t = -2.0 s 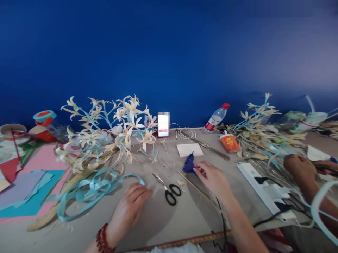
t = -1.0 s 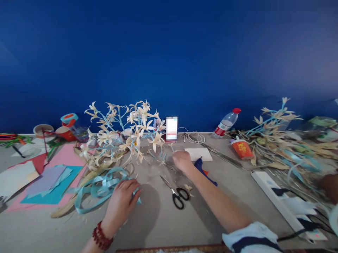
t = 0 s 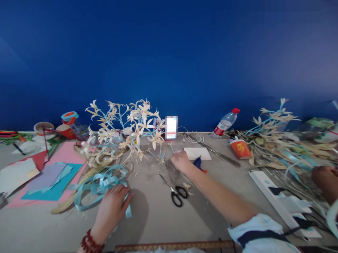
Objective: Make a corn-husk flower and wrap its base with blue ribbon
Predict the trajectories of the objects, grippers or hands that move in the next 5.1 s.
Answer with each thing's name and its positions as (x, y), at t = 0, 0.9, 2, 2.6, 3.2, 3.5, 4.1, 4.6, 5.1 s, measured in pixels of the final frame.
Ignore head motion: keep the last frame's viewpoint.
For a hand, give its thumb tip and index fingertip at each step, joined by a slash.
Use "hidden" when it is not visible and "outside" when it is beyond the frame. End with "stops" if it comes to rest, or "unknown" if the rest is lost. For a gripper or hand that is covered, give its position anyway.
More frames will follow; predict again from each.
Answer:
black-handled scissors: (175, 191) (175, 191) (175, 191) (173, 189) (175, 196) (168, 203) (168, 203) (169, 203) (172, 205)
light blue ribbon: (101, 183) (95, 190) (107, 181) stops
left hand: (131, 193)/(132, 192) (132, 171)/(131, 172) (152, 188)/(154, 188) (154, 185)/(154, 188) (153, 182)/(153, 185) (154, 181)/(155, 185) (157, 181)/(157, 185) (158, 181)/(157, 185) (158, 182)/(160, 189)

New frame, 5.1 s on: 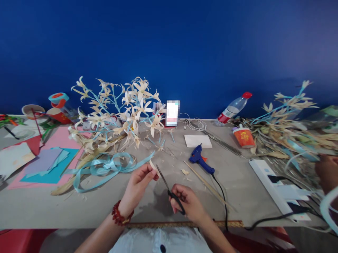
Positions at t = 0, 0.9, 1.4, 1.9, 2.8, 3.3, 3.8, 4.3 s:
black-handled scissors: (170, 191) (170, 192) (170, 192) (171, 191) (169, 192) (175, 181) (165, 187) (165, 190)
pale corn-husk strip: (153, 166) (156, 167) (157, 168) (157, 176) (158, 175) (160, 175) (154, 167) (154, 167)
left hand: (156, 170)/(158, 176) (159, 176)/(155, 183) (159, 175)/(154, 181) (159, 176)/(154, 181) (159, 173)/(157, 180) (160, 173)/(157, 178) (156, 170)/(155, 172) (156, 168)/(155, 174)
right hand: (167, 199)/(175, 201) (168, 203)/(176, 202) (168, 202)/(177, 202) (168, 200)/(178, 201) (165, 203)/(175, 202) (166, 191)/(171, 185) (165, 197)/(168, 195) (165, 199)/(170, 199)

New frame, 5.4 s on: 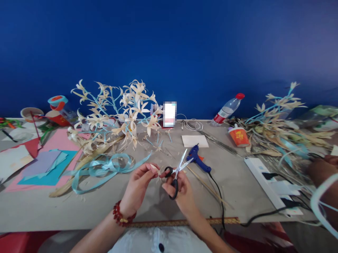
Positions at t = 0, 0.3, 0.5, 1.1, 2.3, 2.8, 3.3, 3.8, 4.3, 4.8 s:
black-handled scissors: (175, 174) (171, 173) (169, 175) (159, 187) (160, 185) (163, 187) (167, 183) (177, 187) (172, 196) (172, 196)
pale corn-husk strip: (155, 169) (157, 175) (159, 178) (155, 169) (155, 171) (154, 170) (155, 172) (155, 168) (162, 179) (161, 190)
left hand: (157, 169)/(156, 174) (155, 171)/(158, 175) (158, 177)/(156, 181) (156, 172)/(154, 176) (155, 173)/(154, 177) (153, 172)/(153, 174) (155, 174)/(154, 177) (153, 171)/(151, 172) (159, 178)/(155, 182) (161, 189)/(157, 190)
right hand: (161, 185)/(168, 176) (159, 183)/(167, 175) (159, 186)/(166, 177) (160, 198)/(164, 196) (158, 193)/(169, 196) (165, 198)/(170, 197) (164, 190)/(171, 190) (179, 192)/(184, 191) (167, 186)/(169, 183) (161, 189)/(165, 189)

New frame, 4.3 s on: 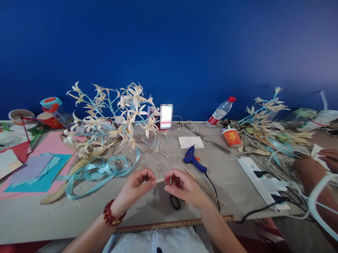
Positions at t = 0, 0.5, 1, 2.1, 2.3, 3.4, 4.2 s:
pale corn-husk strip: (160, 181) (160, 192) (161, 188) (162, 183) (161, 182) hidden (147, 160)
left hand: (157, 180)/(154, 184) (159, 191)/(156, 192) (157, 189)/(153, 191) (147, 179)/(150, 181) (157, 185)/(162, 186) (145, 180)/(148, 182) (151, 165)/(150, 165)
right hand: (166, 187)/(168, 184) (160, 191)/(164, 191) (168, 190)/(168, 186) (169, 186)/(166, 187) (166, 186)/(163, 188) (175, 175)/(174, 177) (179, 193)/(182, 193)

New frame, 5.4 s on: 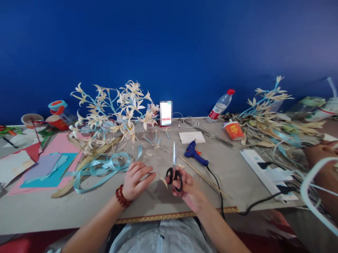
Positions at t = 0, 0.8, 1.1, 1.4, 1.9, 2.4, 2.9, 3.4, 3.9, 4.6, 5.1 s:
black-handled scissors: (174, 172) (159, 181) (165, 178) (162, 193) (161, 187) (168, 191) (169, 192) (170, 193) (174, 179) (172, 171) (171, 174)
pale corn-husk petal: (164, 181) (156, 177) (146, 170) (147, 165) (149, 166) (152, 167) (156, 169) (156, 172) (159, 180) (160, 179) (157, 177)
left hand: (149, 176)/(156, 178) (156, 183)/(155, 184) (148, 172)/(148, 176) (148, 168)/(147, 171) (150, 167)/(150, 171) (153, 171)/(154, 174) (157, 174)/(155, 180) (157, 176)/(155, 181) (160, 178)/(159, 184) (160, 178)/(159, 177) (157, 176)/(157, 180)
right hand: (174, 183)/(175, 174) (156, 189)/(164, 178) (166, 182)/(168, 183) (170, 205)/(166, 201) (164, 201)/(167, 197) (170, 200)/(173, 198) (169, 203)/(174, 200) (168, 202)/(175, 203) (166, 191)/(174, 185) (162, 180)/(170, 174) (161, 182)/(169, 178)

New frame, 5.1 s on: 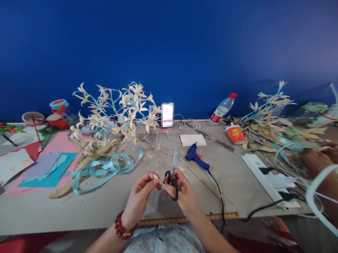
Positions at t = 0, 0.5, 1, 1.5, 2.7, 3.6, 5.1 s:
black-handled scissors: (173, 178) (169, 197) (169, 197) (169, 199) (168, 198) (174, 179) (165, 196)
pale corn-husk petal: (158, 180) (156, 180) (155, 180) (154, 181) (156, 177) (159, 188) (158, 181)
left hand: (158, 179)/(158, 183) (157, 180)/(155, 187) (157, 181)/(153, 188) (157, 180)/(152, 188) (155, 174)/(154, 179) (156, 181)/(158, 185) (159, 180)/(156, 185)
right hand: (161, 186)/(169, 181) (167, 211)/(173, 203) (165, 211)/(173, 204) (166, 209)/(173, 204) (169, 208)/(172, 203) (161, 188)/(170, 181) (162, 204)/(169, 204)

